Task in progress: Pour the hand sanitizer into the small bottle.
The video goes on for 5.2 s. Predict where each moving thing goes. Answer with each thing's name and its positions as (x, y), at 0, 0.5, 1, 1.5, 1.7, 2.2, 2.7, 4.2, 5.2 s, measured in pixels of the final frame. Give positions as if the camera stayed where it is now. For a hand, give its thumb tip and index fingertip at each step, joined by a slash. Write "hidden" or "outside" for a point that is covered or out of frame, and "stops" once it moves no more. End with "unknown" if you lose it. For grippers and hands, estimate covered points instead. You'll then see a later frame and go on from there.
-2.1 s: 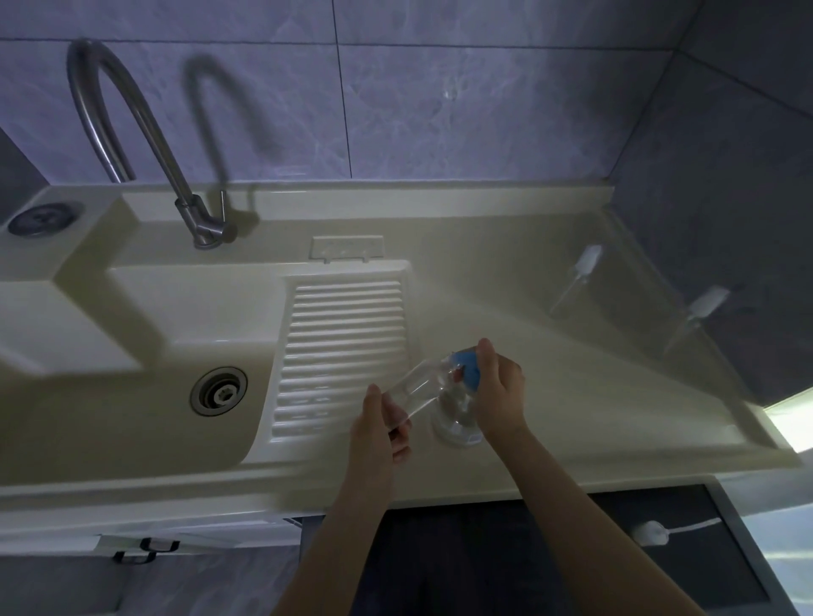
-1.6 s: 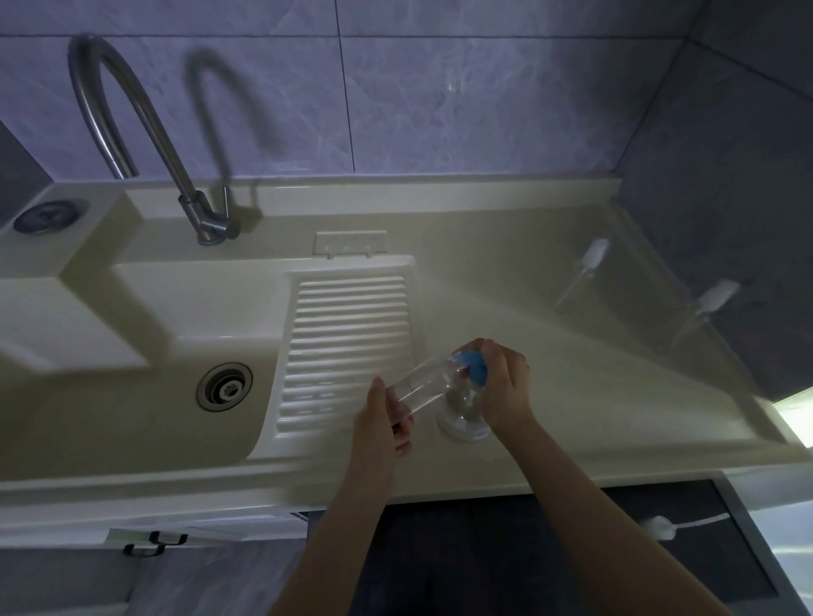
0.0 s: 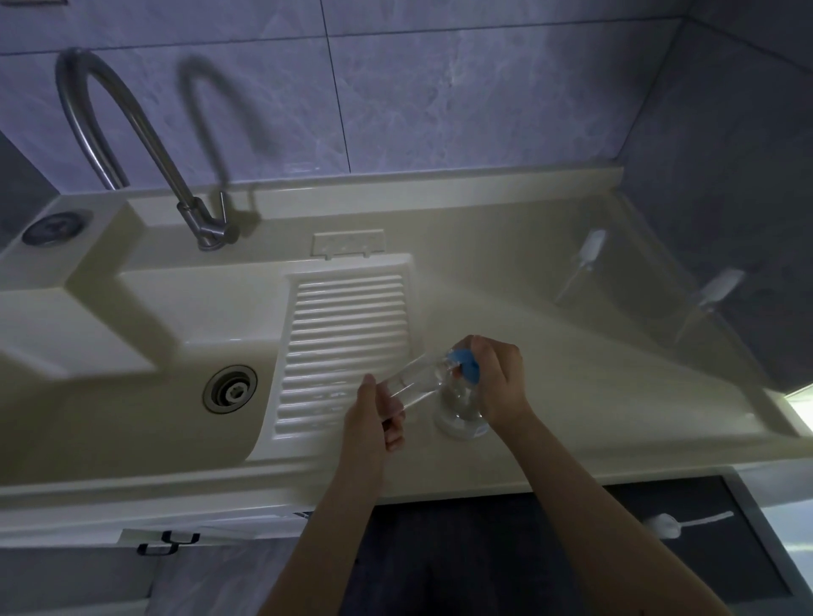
right hand: (475, 336)/(449, 364) (466, 329)/(448, 363) (475, 326)/(440, 356) (468, 337)/(440, 361) (473, 324)/(433, 351) (467, 337)/(439, 364) stops

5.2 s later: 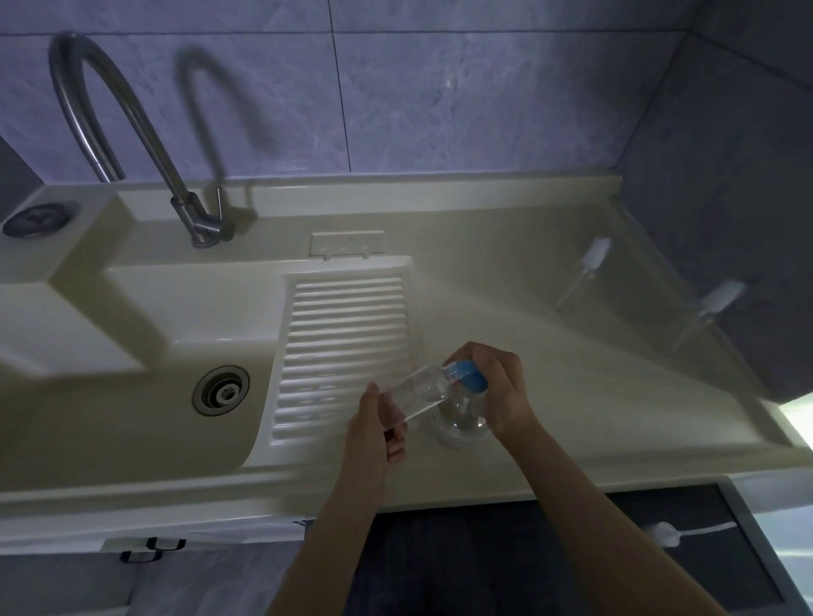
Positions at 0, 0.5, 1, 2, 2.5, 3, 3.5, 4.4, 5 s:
right hand: (473, 346)/(450, 370) (475, 335)/(450, 371) (481, 333)/(443, 367) (482, 335)/(448, 373) (477, 336)/(446, 374) (472, 343)/(448, 377) (481, 338)/(447, 377) (475, 335)/(451, 379) (477, 333)/(461, 390)

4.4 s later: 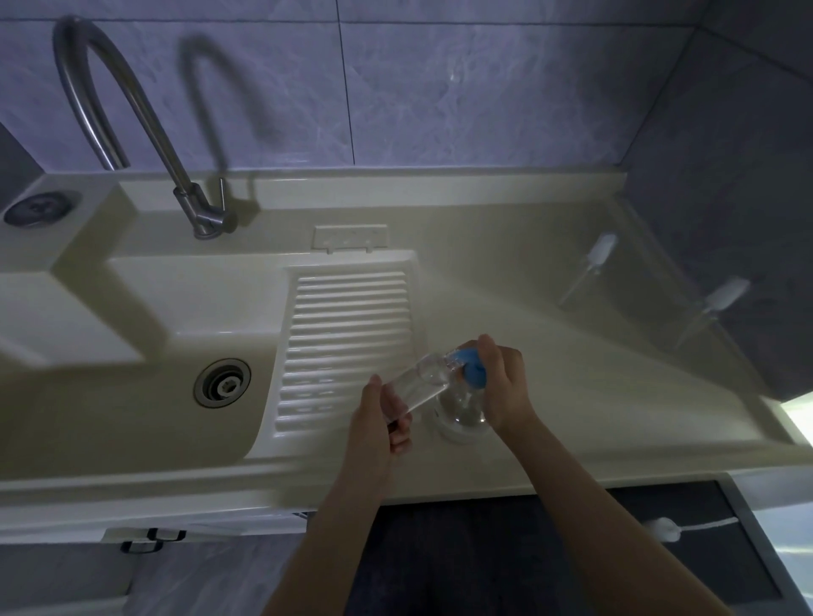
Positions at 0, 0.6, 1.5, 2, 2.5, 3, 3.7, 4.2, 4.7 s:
left hand: (379, 375)/(399, 412) (378, 373)/(397, 406) (377, 376)/(398, 410) (377, 375)/(396, 411) (378, 374)/(398, 408) (379, 376)/(399, 409) (387, 379)/(409, 399) (394, 388)/(417, 402) (398, 391)/(415, 402)

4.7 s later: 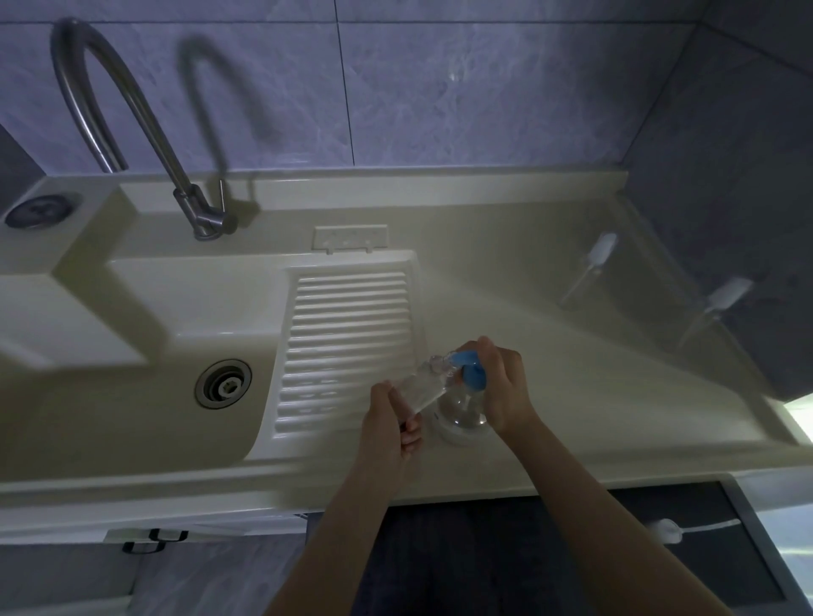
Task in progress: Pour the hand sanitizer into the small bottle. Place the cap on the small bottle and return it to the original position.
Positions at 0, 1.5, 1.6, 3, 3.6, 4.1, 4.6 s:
small clear plastic bottle: (420, 387) (378, 406) (378, 414) outside outside outside outside
white spray cap with dip tube: (667, 531) (667, 531) (667, 531) (647, 527) outside outside outside
left hand: (398, 393)/(415, 403) (374, 418)/(384, 433) (375, 429)/(387, 442) outside outside outside outside
right hand: (479, 330)/(459, 376) (473, 336)/(442, 355) (482, 338)/(452, 349) (661, 558)/(664, 555) outside outside outside

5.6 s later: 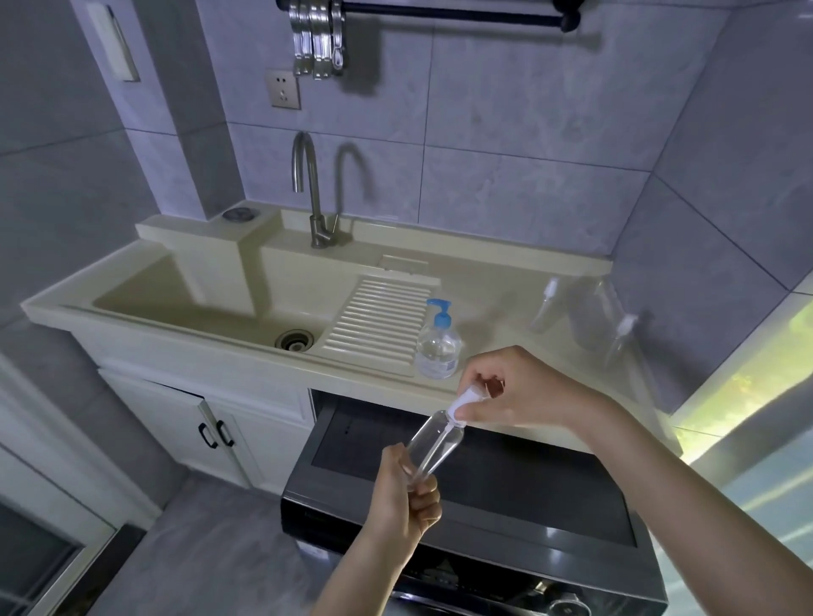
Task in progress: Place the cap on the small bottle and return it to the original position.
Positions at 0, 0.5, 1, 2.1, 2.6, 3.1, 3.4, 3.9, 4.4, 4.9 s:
small clear plastic bottle: (432, 446) (433, 439) (431, 442) (433, 436) (441, 440) (459, 425) (468, 421) (480, 432) (496, 437) (524, 441)
white spray cap with dip tube: (467, 403) (465, 397) (465, 403) (465, 397) (473, 396) (516, 387) (530, 390) (544, 402) (565, 410) (598, 417)
left hand: (413, 469)/(437, 462) (409, 449)/(433, 462) (405, 451)/(420, 462) (413, 455)/(422, 454) (426, 448)/(440, 464) (428, 417)/(451, 445) (428, 407)/(451, 447) (442, 418)/(481, 440) (449, 421)/(478, 466) (483, 429)/(517, 440)
right hand: (452, 415)/(479, 406) (461, 403)/(452, 383) (446, 401)/(451, 395) (455, 411)/(460, 401) (460, 411)/(457, 406) (499, 392)/(498, 390) (510, 398)/(510, 393) (524, 409)/(523, 405) (547, 415)/(539, 410) (577, 421)/(575, 417)

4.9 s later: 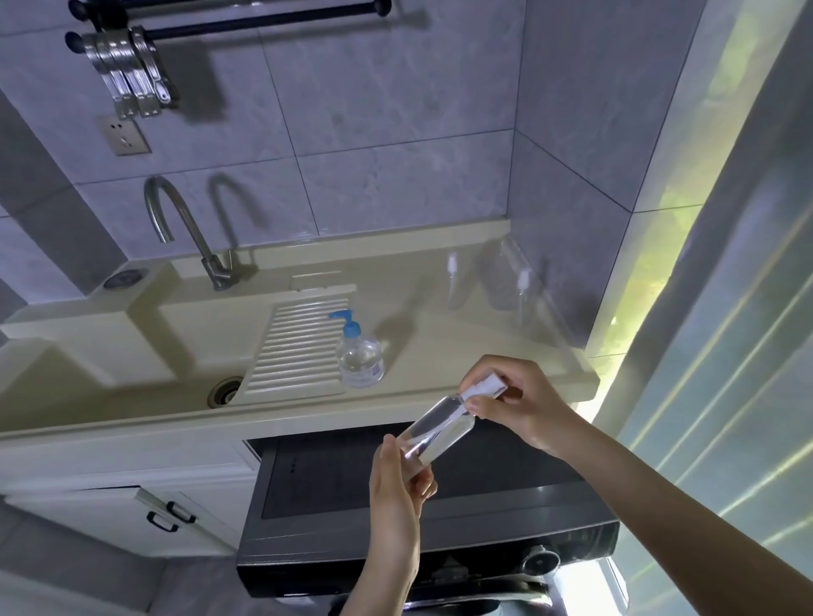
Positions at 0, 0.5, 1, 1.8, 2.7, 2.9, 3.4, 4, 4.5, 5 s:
small clear plastic bottle: (433, 432) (462, 406) (459, 400) (469, 233) (490, 216) (501, 217) (504, 240) (501, 246) stops
white spray cap with dip tube: (483, 390) (516, 359) (495, 350) (483, 260) (495, 176) (501, 187) (506, 210) (503, 216) stops
left hand: (391, 435)/(429, 432) (445, 407)/(461, 404) (451, 409)/(456, 409) (397, 319)/(417, 317) (442, 236)/(447, 224) (446, 222)/(448, 218) (424, 225)/(441, 222) (416, 236)/(435, 233) (411, 245)/(433, 248) (448, 317)/(458, 311)
right hand: (464, 401)/(462, 397) (506, 372)/(501, 366) (485, 347)/(488, 357) (483, 257)/(470, 263) (492, 174)/(502, 180) (499, 182)/(506, 189) (502, 209)/(510, 211) (497, 214)/(514, 210) (495, 240)/(511, 253) (512, 281)/(522, 280)

